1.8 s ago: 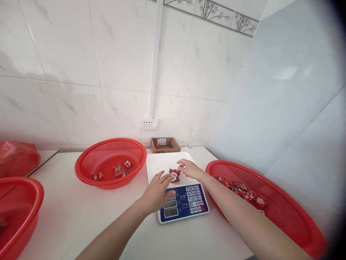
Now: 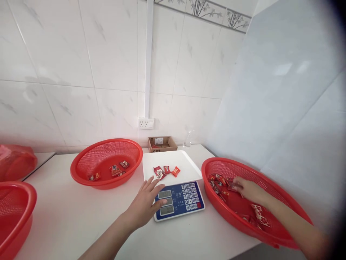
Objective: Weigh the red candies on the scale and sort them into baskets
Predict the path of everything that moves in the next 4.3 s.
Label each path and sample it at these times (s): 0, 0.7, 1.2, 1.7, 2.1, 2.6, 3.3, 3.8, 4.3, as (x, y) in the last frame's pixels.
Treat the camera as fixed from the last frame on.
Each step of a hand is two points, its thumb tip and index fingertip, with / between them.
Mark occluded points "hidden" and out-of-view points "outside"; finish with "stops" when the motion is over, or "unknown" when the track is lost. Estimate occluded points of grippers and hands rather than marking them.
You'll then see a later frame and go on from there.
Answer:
red candy packet with white circle: hidden hidden hidden hidden (216, 165) (172, 158) (170, 159) (168, 162) (175, 159)
left hand: (165, 200)/(166, 187) (160, 207)/(162, 193) (149, 228)/(154, 210) (151, 239)/(159, 218) (153, 239)/(159, 220) (143, 240)/(149, 221) (145, 242)/(151, 223) (146, 244)/(153, 223) (145, 245)/(153, 224)
right hand: (233, 185)/(233, 187) (175, 174)/(173, 174) unknown

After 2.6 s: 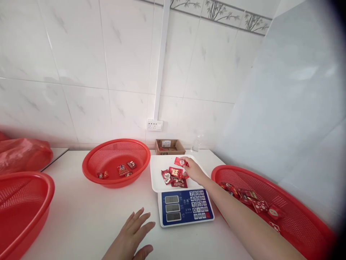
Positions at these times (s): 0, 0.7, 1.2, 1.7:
right hand: (185, 166)/(179, 159) (184, 167)/(176, 164) (181, 167)/(174, 165) (188, 166)/(183, 163)

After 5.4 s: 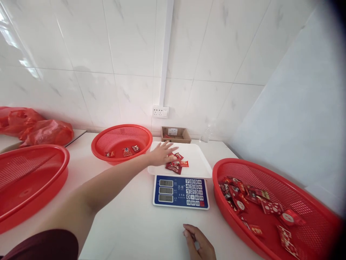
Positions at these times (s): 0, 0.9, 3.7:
small red plastic basket: (122, 143) (121, 145) (115, 144)
left hand: (176, 158)/(178, 148) (103, 149)/(90, 144) (181, 172)/(181, 153)

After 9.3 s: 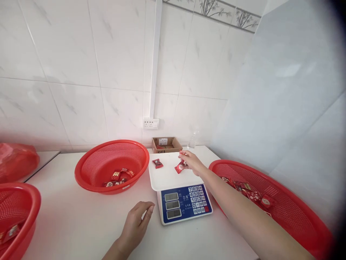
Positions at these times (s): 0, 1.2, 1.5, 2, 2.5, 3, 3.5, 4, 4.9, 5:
handful of red candy packets: (181, 165) (174, 172) (169, 171) (166, 167) (169, 172) stops
red and white wrapped candy: hidden hidden hidden hidden hidden hidden (240, 198) (209, 163) (163, 164) (162, 167)
right hand: (179, 156)/(179, 154) (171, 161)/(172, 158) (165, 165)/(165, 160) (160, 170)/(159, 166) (194, 164)/(192, 157) (248, 219)/(239, 204) (238, 197)/(236, 198) (210, 159)/(206, 154) (162, 163)/(160, 163) (162, 164)/(161, 166)

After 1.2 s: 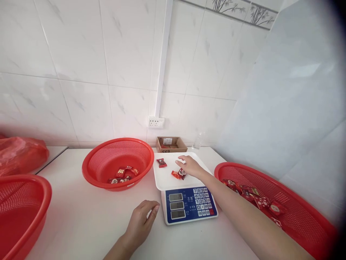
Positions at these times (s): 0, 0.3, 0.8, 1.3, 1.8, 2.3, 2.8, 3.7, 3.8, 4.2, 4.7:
handful of red candy packets: (179, 173) (174, 171) (171, 166) (174, 172) stops
red and white wrapped candy: hidden hidden hidden hidden hidden (248, 203) (216, 165) (168, 163) (167, 166) (165, 169) (177, 168)
right hand: (176, 161)/(177, 158) (170, 164)/(170, 159) (165, 169)/(164, 165) (200, 165)/(198, 158) (256, 225)/(246, 209) (246, 202)/(243, 202) (217, 161)/(213, 156) (167, 163)/(165, 162) (167, 164)/(166, 166) (162, 169)/(162, 170) (179, 166)/(182, 171)

